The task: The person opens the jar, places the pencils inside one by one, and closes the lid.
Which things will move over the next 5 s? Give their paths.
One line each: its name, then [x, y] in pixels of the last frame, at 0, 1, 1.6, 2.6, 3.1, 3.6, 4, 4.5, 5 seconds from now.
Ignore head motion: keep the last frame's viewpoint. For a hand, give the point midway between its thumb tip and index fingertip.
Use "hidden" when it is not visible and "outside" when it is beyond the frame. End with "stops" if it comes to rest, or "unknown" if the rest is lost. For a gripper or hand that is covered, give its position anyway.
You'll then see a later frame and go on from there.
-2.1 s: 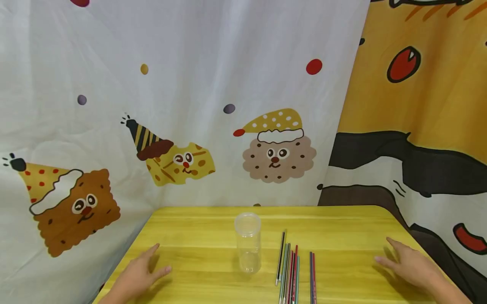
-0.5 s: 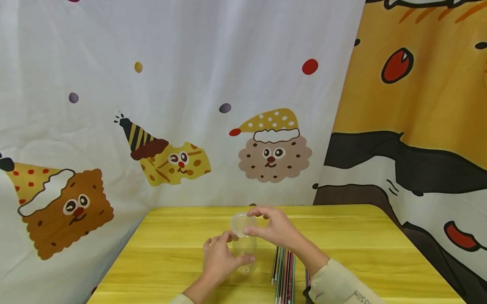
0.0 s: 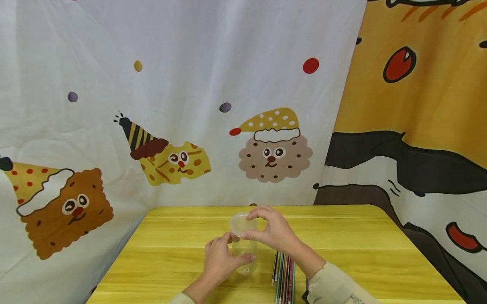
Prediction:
clear plastic lid: [243, 224] [243, 225] [244, 224] [243, 225] [243, 224] [243, 224] [250, 215] [328, 222] [355, 236]
right hand: [245, 229] [245, 227] [244, 227] [240, 229] [242, 230] [241, 230] [250, 218] [326, 222] [355, 233]

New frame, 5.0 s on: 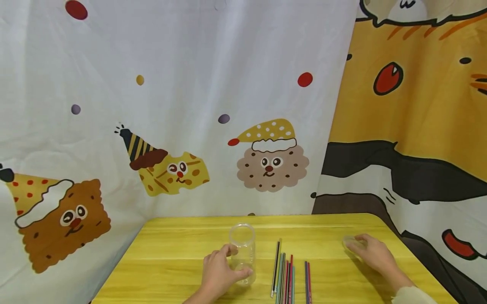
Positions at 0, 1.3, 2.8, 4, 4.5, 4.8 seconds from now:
red pencil: [310, 284] [310, 284] [311, 285] [336, 271] [337, 259] [304, 215]
right hand: [353, 241] [355, 247] [310, 261] [319, 254] [317, 232] [314, 200]

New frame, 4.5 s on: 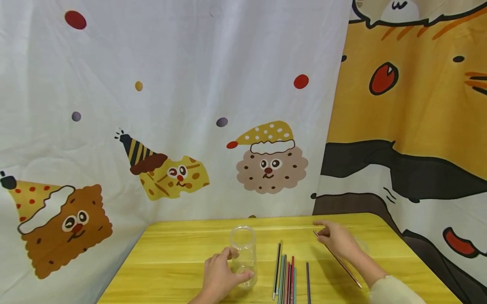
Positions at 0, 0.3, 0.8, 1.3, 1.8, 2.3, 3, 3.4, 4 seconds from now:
red pencil: [338, 259] [304, 216] [266, 213] [247, 234] [244, 249] [246, 254] stops
right hand: [317, 232] [313, 200] [288, 193] [258, 210] [250, 223] [247, 228] [257, 222] [297, 236] [309, 264]

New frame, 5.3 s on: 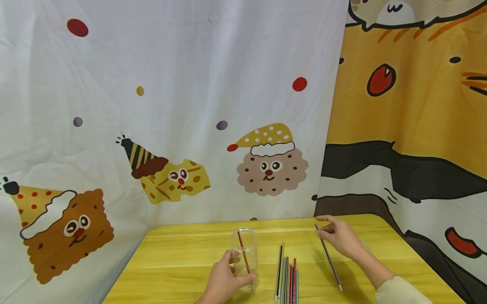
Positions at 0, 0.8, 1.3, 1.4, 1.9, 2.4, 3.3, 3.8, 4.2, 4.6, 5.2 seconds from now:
purple-blue pencil: [329, 258] [285, 201] [251, 220] [249, 227] [250, 249] [245, 259] stops
teal pencil: [298, 288] [298, 288] [298, 288] [298, 288] [298, 288] [298, 288] [298, 288] [298, 288] [298, 290] [300, 286] [311, 283]
right hand: [318, 228] [301, 176] [257, 194] [253, 202] [249, 223] [245, 234] [252, 225] [297, 241] [301, 264] [306, 260] [308, 261]

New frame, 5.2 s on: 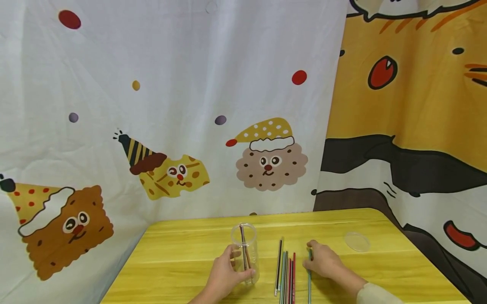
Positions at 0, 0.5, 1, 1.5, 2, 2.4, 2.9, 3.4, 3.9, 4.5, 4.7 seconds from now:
teal pencil: [310, 277] [318, 249] [281, 203] [243, 229] [243, 253] stops
red striped pencil: [294, 279] [294, 279] [294, 279] [294, 279] [294, 279] [294, 279] [294, 279] [294, 279] [299, 277] [322, 259] [321, 251]
right hand: [307, 255] [309, 225] [294, 180] [245, 204] [238, 233] [238, 229] [280, 226] [298, 252] [300, 252] [310, 248] [305, 236]

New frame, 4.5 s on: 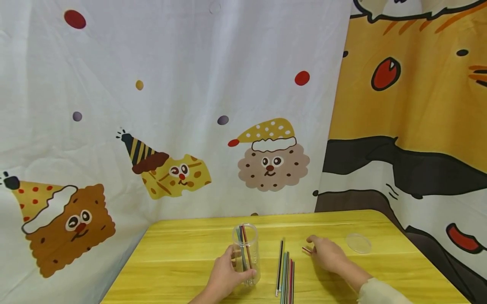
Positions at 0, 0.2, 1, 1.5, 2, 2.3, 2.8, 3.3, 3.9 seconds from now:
red striped pencil: [323, 260] [322, 252] [296, 207] [268, 209] [255, 226] [248, 240] [246, 254] stops
right hand: [311, 248] [307, 237] [317, 192] [286, 189] [262, 201] [251, 214] [243, 230] [240, 232] [274, 221]

